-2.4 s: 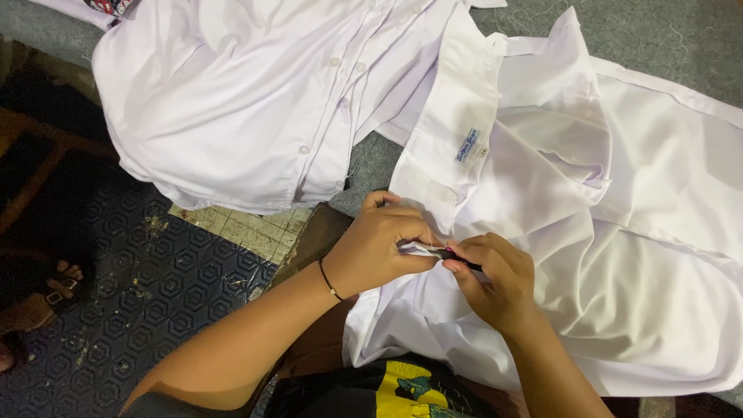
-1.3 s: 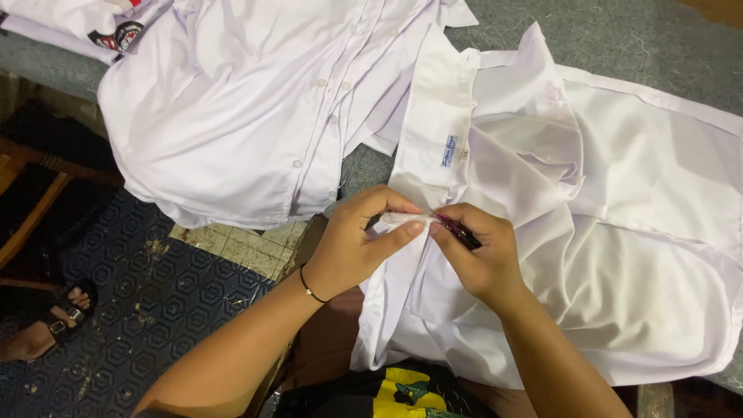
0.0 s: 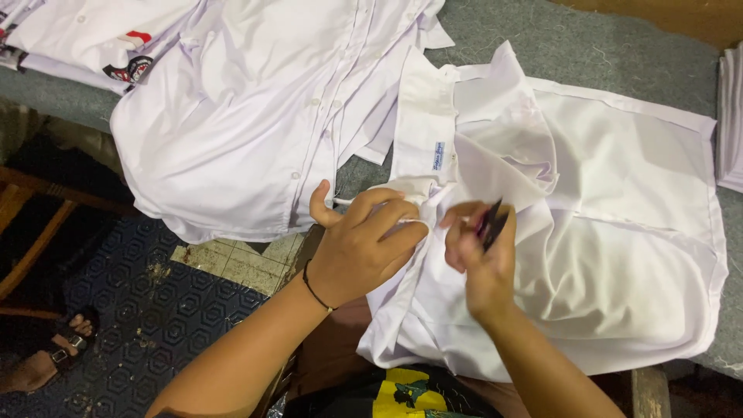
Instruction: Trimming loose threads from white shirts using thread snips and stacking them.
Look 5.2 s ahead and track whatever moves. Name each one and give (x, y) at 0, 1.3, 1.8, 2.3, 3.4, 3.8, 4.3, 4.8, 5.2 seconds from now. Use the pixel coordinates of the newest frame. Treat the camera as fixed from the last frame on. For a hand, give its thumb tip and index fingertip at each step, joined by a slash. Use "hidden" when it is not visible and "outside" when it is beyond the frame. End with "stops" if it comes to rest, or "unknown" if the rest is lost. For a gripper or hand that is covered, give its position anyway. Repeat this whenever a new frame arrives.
white button-up shirt: (528, 221) (549, 246) (538, 241) (546, 227) (534, 205) (542, 200) (558, 190) (566, 188) (569, 187)
black and magenta thread snips: (490, 225) (488, 270) (688, 309) outside outside outside outside outside outside
left hand: (415, 232)/(420, 234) (407, 197)/(431, 196) (335, 119)/(347, 115) (350, 137)/(352, 122) (669, 248)/(679, 219) (663, 232)/(670, 235) (678, 227)/(684, 235) (673, 227)/(682, 234) (678, 236)/(689, 239)
right hand: (466, 229)/(472, 227) (457, 292)/(482, 277) (647, 326)/(655, 307) (735, 266)/outside (691, 247)/(736, 254) (686, 251)/(736, 258) (690, 243)/(732, 256) (692, 252)/(737, 265) (722, 247)/(737, 252)

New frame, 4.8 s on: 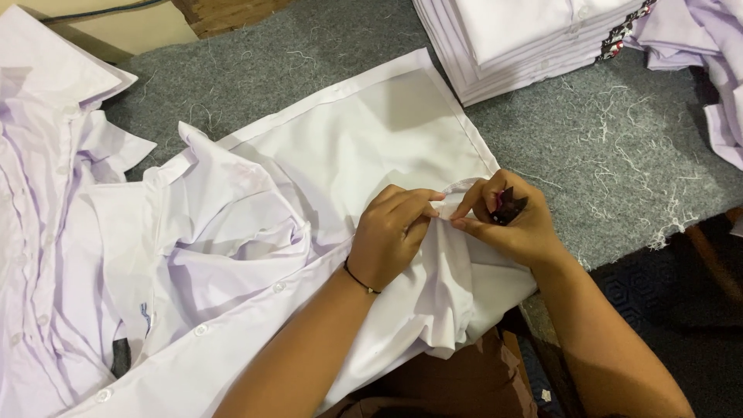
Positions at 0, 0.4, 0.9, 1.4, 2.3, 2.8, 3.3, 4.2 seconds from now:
black and magenta thread snips: (506, 206) (510, 194) (493, 203) (479, 206) (477, 208) (477, 209) (480, 209) (484, 217)
left hand: (426, 210)/(433, 216) (433, 217)/(436, 220) (433, 217)/(432, 224) (435, 218)/(437, 225) (437, 220)/(439, 227) (436, 222)/(438, 229) (435, 221)/(437, 227) (437, 226)/(439, 226)
right hand: (454, 223)/(489, 215) (471, 203)/(486, 197) (481, 208)/(468, 196) (468, 213)/(463, 202) (466, 212)/(461, 204) (466, 212)/(460, 204) (465, 213)/(460, 204) (457, 222)/(457, 210)

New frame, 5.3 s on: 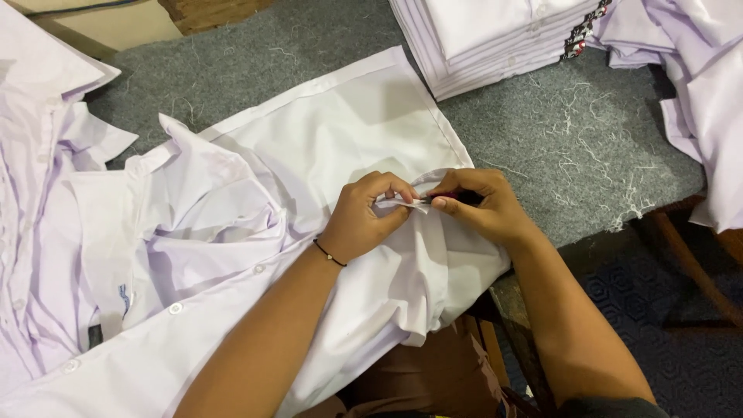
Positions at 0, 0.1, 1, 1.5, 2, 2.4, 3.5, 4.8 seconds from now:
black and magenta thread snips: (447, 199) (448, 199) (451, 199) (451, 199) (449, 202) (460, 191) (440, 195) (460, 169)
left hand: (412, 207)/(410, 202) (411, 208)/(411, 202) (412, 207)/(410, 208) (411, 209)/(410, 211) (412, 208)/(409, 211) (415, 202)/(411, 196) (406, 190)/(410, 179) (415, 198)/(414, 191)
right hand: (429, 198)/(429, 194) (430, 197)/(428, 192) (428, 204)/(429, 196) (429, 207)/(431, 195) (426, 211)/(428, 197) (441, 189)/(439, 183) (425, 194)/(432, 187) (460, 165)/(453, 160)

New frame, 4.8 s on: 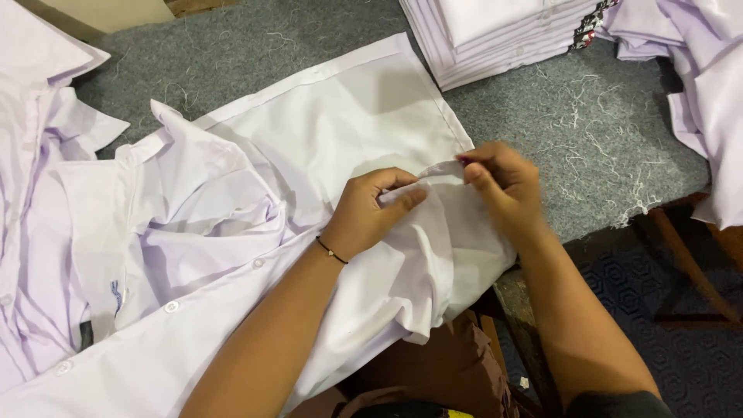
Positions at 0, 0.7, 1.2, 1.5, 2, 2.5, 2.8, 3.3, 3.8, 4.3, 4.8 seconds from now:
white button-up shirt: (290, 232) (290, 232) (290, 232) (289, 232) (288, 232) (289, 232) (289, 233) (282, 246) (280, 258) (301, 257) (318, 234)
black and magenta thread snips: (470, 164) (452, 194) (452, 195) (454, 192) (453, 191) (458, 191) (479, 181) (452, 197) (494, 169) (541, 117) (559, 77)
left hand: (423, 194)/(421, 186) (423, 210)/(418, 204) (422, 209)/(418, 205) (422, 210)/(418, 207) (423, 209)/(418, 204) (424, 211)/(419, 206) (424, 209)/(420, 204) (407, 193)/(402, 161) (282, 280)/(285, 265) (259, 277)/(250, 239) (142, 261)/(127, 247)
right hand: (471, 159)/(462, 155) (435, 196)/(437, 186) (434, 194)/(435, 189) (437, 192)/(439, 186) (435, 194)/(437, 185) (438, 196)/(439, 187) (448, 179)/(450, 172) (424, 201)/(434, 196) (464, 178)/(494, 194) (510, 120)/(522, 127) (520, 82)/(534, 89)

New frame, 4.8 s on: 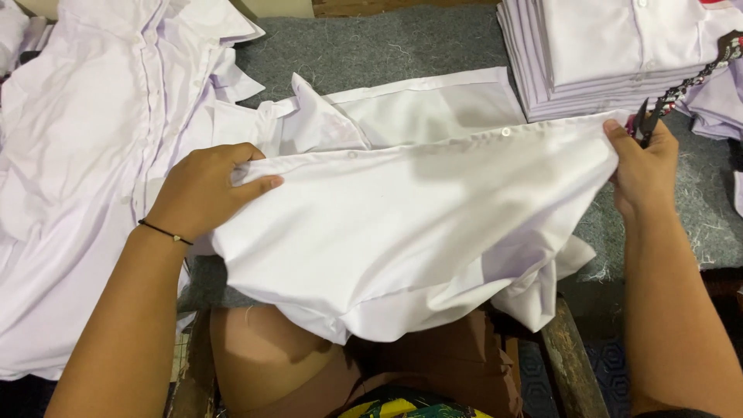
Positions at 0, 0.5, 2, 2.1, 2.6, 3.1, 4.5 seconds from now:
white button-up shirt: (406, 203) (403, 202) (382, 202) (380, 201) (383, 195) (380, 192) (372, 193)
black and magenta thread snips: (643, 124) (651, 131) (396, 220) (396, 218) (395, 229) (406, 211) (394, 232)
left hand: (276, 182)/(262, 171) (199, 159)/(174, 125) (290, 223)/(262, 206) (288, 240)/(259, 210) (341, 225)/(341, 192) (332, 232)/(347, 214) (331, 230)/(356, 225)
right hand: (606, 122)/(618, 130) (628, 134)/(635, 143) (349, 232)/(380, 230) (350, 228)/(380, 226) (344, 251)/(372, 233) (395, 220)/(401, 200) (388, 241)/(386, 217)

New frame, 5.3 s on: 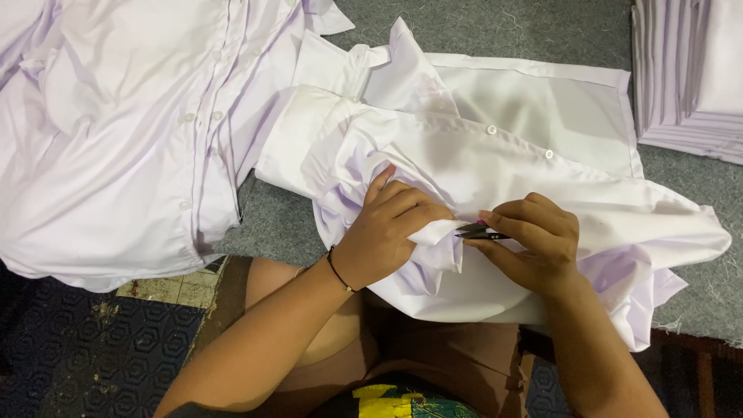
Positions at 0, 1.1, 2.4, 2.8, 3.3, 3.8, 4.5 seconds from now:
black and magenta thread snips: (482, 231) (491, 226) (499, 223) (512, 220) (509, 206) (563, 164) (514, 223)
left hand: (413, 217)/(452, 213) (415, 217)/(451, 216) (419, 218)/(454, 219) (422, 216)/(455, 218) (413, 224)/(442, 184) (428, 223)/(434, 209) (417, 199)/(428, 182)
right hand: (476, 229)/(482, 212) (474, 228)/(486, 208) (471, 229)/(482, 215) (480, 223)/(494, 214) (514, 209)/(504, 202) (507, 174)/(523, 171) (480, 224)/(476, 200)

